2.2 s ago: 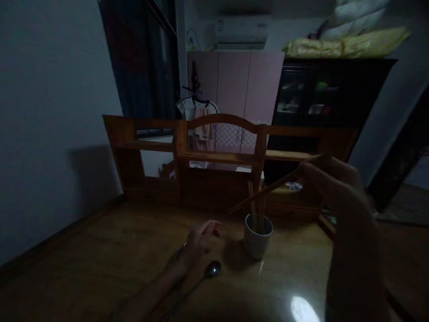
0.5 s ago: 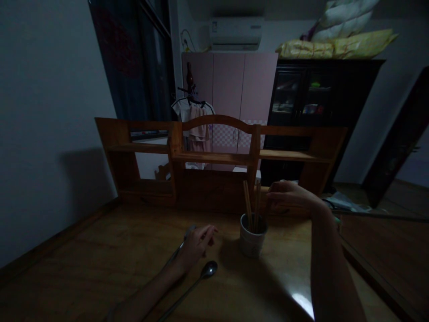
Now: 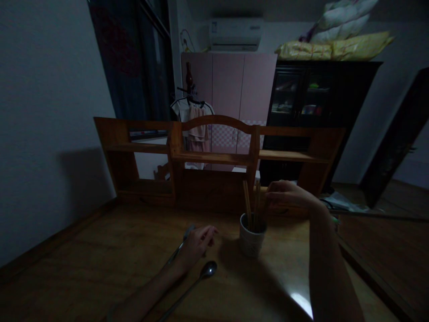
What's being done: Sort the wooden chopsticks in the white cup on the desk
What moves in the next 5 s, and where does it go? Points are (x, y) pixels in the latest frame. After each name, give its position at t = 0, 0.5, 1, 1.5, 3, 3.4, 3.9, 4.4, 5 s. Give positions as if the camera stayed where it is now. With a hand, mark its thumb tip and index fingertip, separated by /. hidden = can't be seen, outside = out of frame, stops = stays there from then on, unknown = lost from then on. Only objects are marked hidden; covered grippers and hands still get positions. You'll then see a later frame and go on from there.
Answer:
small metal fork: (186, 237) (186, 237) (186, 237) hidden (196, 230) (205, 234) (282, 206) (272, 211) (266, 220)
left hand: (213, 229)/(218, 235) (213, 230)/(218, 236) (213, 229)/(218, 235) (198, 233)/(193, 224) (201, 225)/(198, 217) (208, 234)/(204, 232) (206, 224)/(208, 225) (208, 225)/(210, 226) (208, 226)/(212, 226)
right hand: (267, 194)/(269, 198) (266, 195)/(269, 198) (268, 194)/(270, 200) (287, 167)/(284, 170) (205, 217)/(209, 213) (215, 220)/(218, 223) (314, 201)/(309, 196) (275, 206)/(276, 207) (272, 213)/(272, 217)

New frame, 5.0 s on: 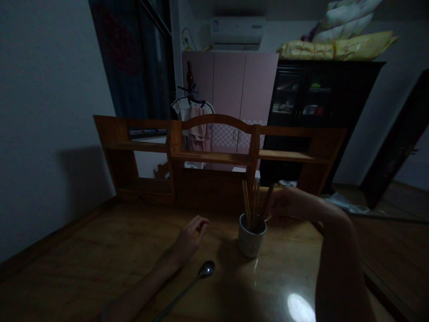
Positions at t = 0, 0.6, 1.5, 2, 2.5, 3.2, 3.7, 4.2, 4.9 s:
long metal spoon: (188, 287) (188, 287) (188, 287) (184, 291) (184, 292) (184, 258) (182, 260) (202, 228) (255, 204)
left hand: (207, 225)/(210, 226) (207, 225)/(210, 226) (207, 225)/(209, 226) (219, 266)/(212, 254) (218, 273)/(211, 263) (206, 220)/(208, 230) (204, 221)/(206, 225) (202, 219)/(209, 220) (206, 223)/(212, 229)
right hand: (271, 214)/(271, 217) (272, 218)/(269, 221) (270, 217)/(267, 219) (274, 181)/(277, 192) (274, 177)/(276, 189) (211, 222)/(208, 220) (210, 226)/(201, 228) (220, 205)/(212, 205) (268, 179)/(263, 175)

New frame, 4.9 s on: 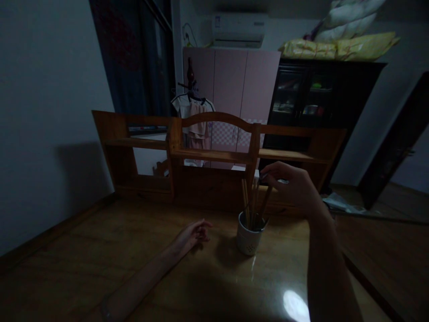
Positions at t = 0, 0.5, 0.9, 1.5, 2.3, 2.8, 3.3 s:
long metal spoon: (255, 202) (246, 212) stops
left hand: (205, 220)/(211, 226) (205, 221)/(210, 226) (205, 221)/(210, 226) (205, 218)/(210, 224) (197, 215)/(203, 219) (197, 215)/(202, 219) (193, 214)/(196, 217)
right hand: (268, 178)/(263, 174) (248, 198)/(239, 197) (247, 204)/(238, 204) (245, 206)/(232, 199) (244, 199)/(234, 191) (244, 201)/(235, 202) (245, 202)/(232, 198)

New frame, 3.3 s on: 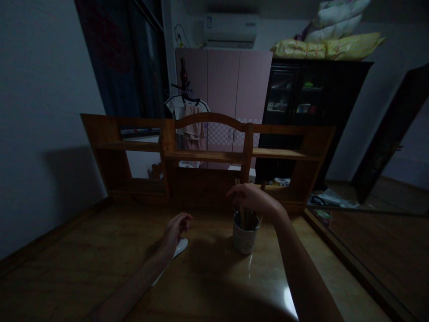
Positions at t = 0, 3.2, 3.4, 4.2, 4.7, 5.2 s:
white ceramic spoon: (174, 257) hidden (228, 203) (243, 219) (243, 218) (241, 222)
left hand: (188, 216)/(191, 219) (184, 211)/(195, 221) (183, 211)/(193, 222) (189, 215)/(197, 227) stops

